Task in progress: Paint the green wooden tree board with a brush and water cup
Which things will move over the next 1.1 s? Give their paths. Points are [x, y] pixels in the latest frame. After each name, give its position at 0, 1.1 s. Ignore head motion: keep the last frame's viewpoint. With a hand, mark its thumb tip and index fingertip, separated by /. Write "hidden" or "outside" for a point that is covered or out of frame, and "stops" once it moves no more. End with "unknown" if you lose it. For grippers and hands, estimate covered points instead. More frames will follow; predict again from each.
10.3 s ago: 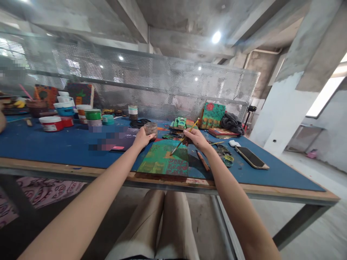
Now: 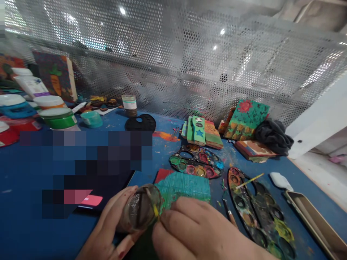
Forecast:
right hand: [159, 236]/[164, 249] [164, 231]/[158, 227]

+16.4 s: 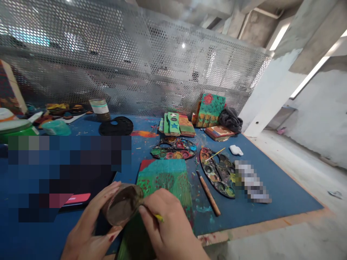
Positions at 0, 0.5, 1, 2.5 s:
clear plastic water cup: [123, 205] [122, 205] [123, 206] [126, 197]
yellow-handled paintbrush: [146, 207] [146, 208] [145, 210] [146, 218]
left hand: [117, 215]/[113, 191] [117, 216]/[114, 190] [119, 216]/[114, 191] [122, 208]/[118, 185]
right hand: [141, 211]/[144, 225] [144, 207]/[148, 222] [144, 204]/[147, 221] [143, 230]/[133, 222]

